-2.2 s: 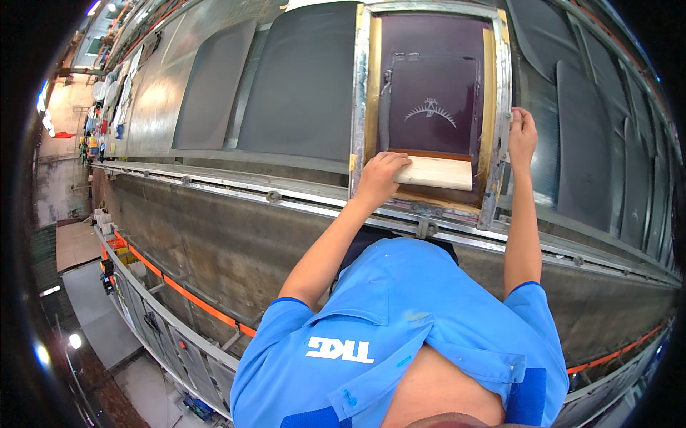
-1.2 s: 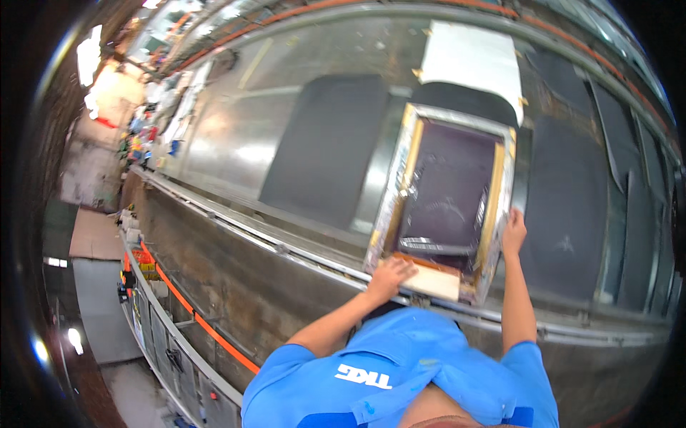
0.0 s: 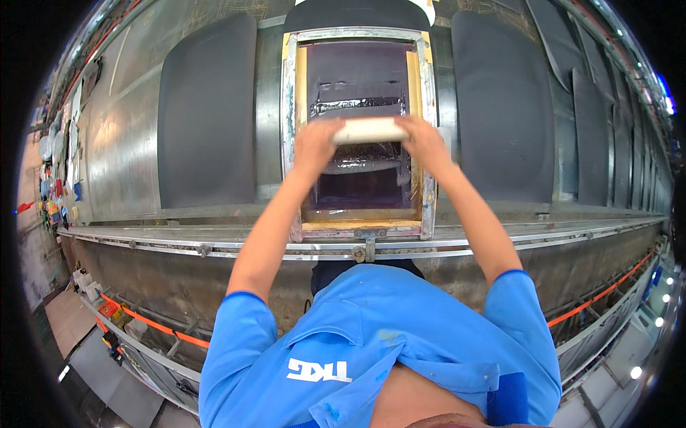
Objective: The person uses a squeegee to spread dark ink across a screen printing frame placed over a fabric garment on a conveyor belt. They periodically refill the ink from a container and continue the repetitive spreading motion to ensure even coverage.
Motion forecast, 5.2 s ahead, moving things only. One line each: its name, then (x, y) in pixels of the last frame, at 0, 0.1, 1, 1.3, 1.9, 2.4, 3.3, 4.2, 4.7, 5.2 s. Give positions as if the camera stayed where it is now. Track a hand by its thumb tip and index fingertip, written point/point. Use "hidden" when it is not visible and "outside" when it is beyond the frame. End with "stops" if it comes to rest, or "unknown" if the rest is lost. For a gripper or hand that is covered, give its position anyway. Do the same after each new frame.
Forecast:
screen printing frame with purple mesh: (359, 134) (359, 134) (362, 136) (357, 137) (207, 141) (202, 147) (188, 150) (188, 150) (214, 140) (180, 145)
wooden squeegee with orange blade: (368, 131) (371, 99) (369, 185) (366, 193) (231, 199) (227, 224) (222, 185) (222, 188) (227, 146) (187, 184)
left hand: (329, 136)/(344, 124) (333, 106)/(346, 95) (332, 193)/(346, 177) (328, 205)/(341, 186) (205, 216)/(209, 197) (201, 233)/(208, 217) (197, 190)/(203, 176) (199, 193)/(205, 179) (203, 166)/(208, 150) (184, 204)/(182, 196)
right hand: (407, 142)/(398, 122) (406, 111)/(398, 95) (443, 123)/(445, 119) (453, 115)/(453, 110) (283, 121)/(286, 116) (286, 125)/(292, 120) (249, 188)/(242, 170) (248, 190)/(250, 169) (290, 119)/(295, 114) (289, 115)/(293, 111)

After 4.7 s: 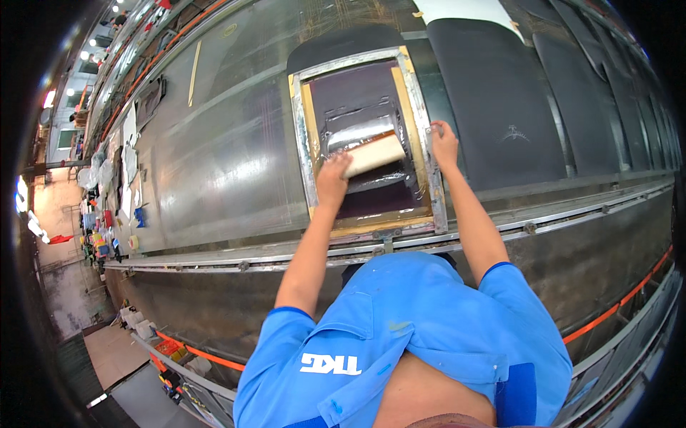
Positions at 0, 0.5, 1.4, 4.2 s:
screen printing frame with purple mesh: (364, 144) (352, 138) (146, 241) (118, 306)
wooden squeegee with orange blade: (371, 153) (338, 188) (148, 281) (123, 327)
left hand: (342, 175)/(350, 157) (333, 210)/(326, 203) (152, 296)/(159, 287) (120, 329)/(126, 330)
right hand: (434, 126)/(434, 123) (454, 118)/(450, 116) (151, 176)/(154, 167) unknown

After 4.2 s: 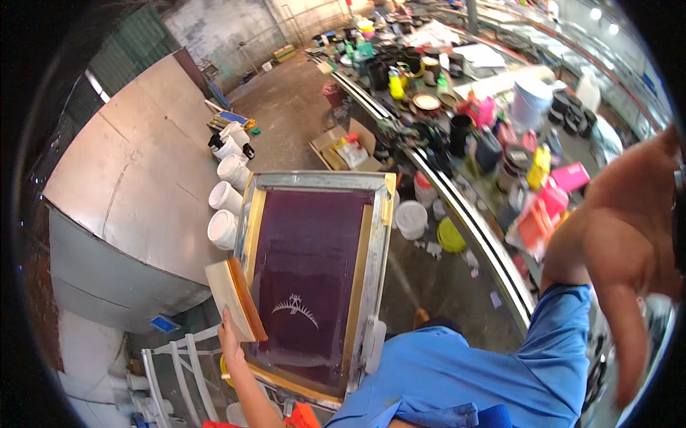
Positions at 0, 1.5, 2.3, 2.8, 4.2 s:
screen printing frame with purple mesh: (311, 280) (225, 168) (230, 114) (242, 94) (295, 52)
wooden squeegee with orange blade: (236, 300) (189, 181) (203, 119) (219, 97) (278, 46)
left hand: (224, 308)/(230, 308) (182, 178)/(185, 190) (197, 118)/(197, 127) (217, 93)/(216, 101) (274, 44)/(274, 49)

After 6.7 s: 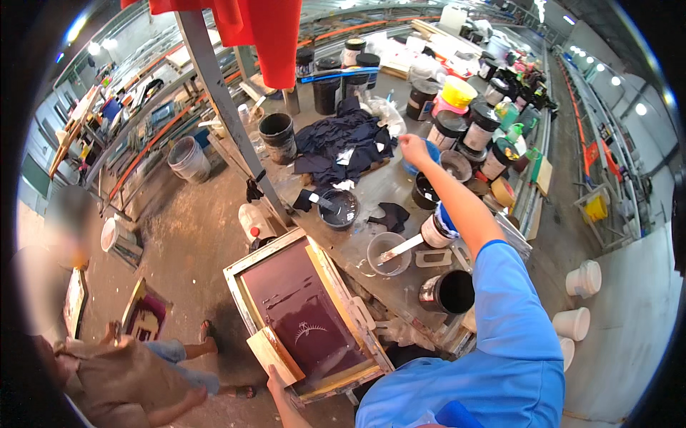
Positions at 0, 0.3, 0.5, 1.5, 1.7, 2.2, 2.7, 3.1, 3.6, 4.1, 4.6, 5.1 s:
wooden squeegee with orange blade: (275, 356) (275, 359) (277, 358) (283, 356) (283, 357) (283, 358) (284, 355) (286, 353) (292, 358) (295, 356) (294, 358) (268, 367)
small white squeeze bottle: hidden hidden hidden hidden hidden hidden (396, 122) (316, 155) (286, 173) stops
left hand: (269, 366)/(277, 366) (270, 365)/(278, 369) (271, 364)/(279, 370) (280, 365)/(282, 368) (279, 366)/(282, 369) (278, 365)/(281, 370) (280, 362)/(282, 365) (282, 362)/(282, 366) (286, 366)/(288, 369) (291, 364)/(288, 363) (290, 367)/(293, 366) (266, 377)/(275, 375)
right hand: (400, 142)/(399, 137) (382, 141)/(391, 139) (378, 146)/(383, 144) (386, 138)/(392, 135) (388, 141)/(392, 138) (384, 149)/(390, 135) (389, 125)/(399, 105) (314, 162)/(311, 146) (288, 181)/(285, 160) (376, 266)/(362, 247) (393, 345)/(406, 327) (370, 375)/(375, 360)

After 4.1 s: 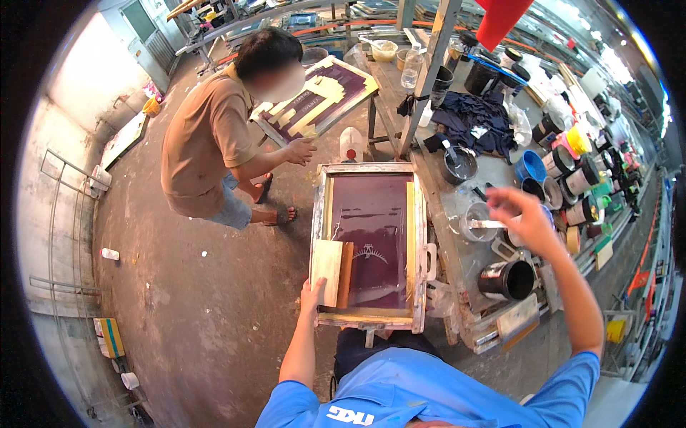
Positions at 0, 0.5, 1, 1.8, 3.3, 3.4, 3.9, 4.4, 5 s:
wooden squeegee with orange blade: (331, 274) (330, 275) (301, 269) (313, 257) (370, 231) (373, 225) (353, 275) (328, 263) (355, 273)
black ink container: (507, 280) (507, 280) (507, 280) (507, 280) (488, 333) (477, 353) (449, 376) (441, 374) (416, 341)
left hand: (324, 279)/(318, 278) (321, 280)/(321, 283) (294, 275)/(299, 281) (302, 262)/(306, 266) (344, 240)/(358, 226) (348, 232)/(362, 219) (329, 282)/(341, 270) (323, 283)/(318, 273) (350, 287)/(348, 278)
right hand: (492, 217)/(488, 197) (421, 316)/(438, 308) (384, 331)/(394, 321) (406, 334)/(421, 320) (463, 340)/(495, 334) (451, 360)/(484, 355) (426, 376)/(457, 376) (416, 375)/(463, 360) (407, 349)/(436, 323)

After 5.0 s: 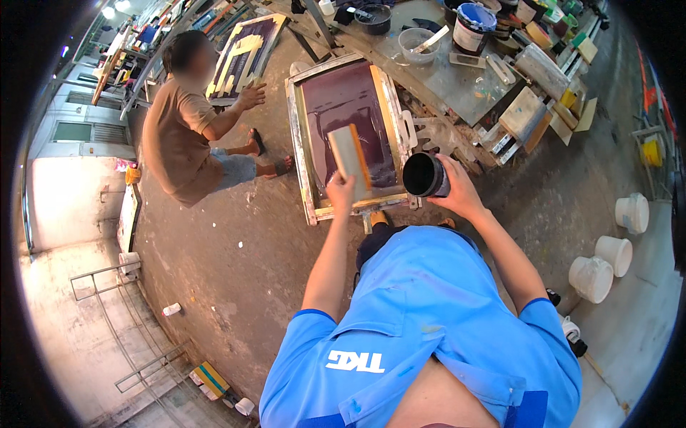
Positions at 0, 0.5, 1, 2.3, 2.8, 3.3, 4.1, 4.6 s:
wooden squeegee with orange blade: (349, 160) (313, 183) (315, 177) (354, 164) (353, 162) (329, 172) (322, 176) (376, 162)
black ink container: (427, 175) (416, 179) (418, 177) (448, 182) (442, 184) (424, 176) (416, 176) (444, 179)
left hand: (352, 174)/(347, 169) (319, 193)/(315, 191) (322, 187)/(319, 185) (354, 175)/(351, 172) (354, 173)/(348, 168) (336, 178)/(331, 176) (329, 181)/(322, 178) (376, 171)/(371, 167)
right hand: (432, 198)/(440, 154) (426, 194)/(417, 158) (425, 194)/(413, 159) (440, 205)/(468, 167) (438, 208)/(464, 165) (430, 198)/(439, 154) (427, 197)/(426, 154) (444, 202)/(463, 160)

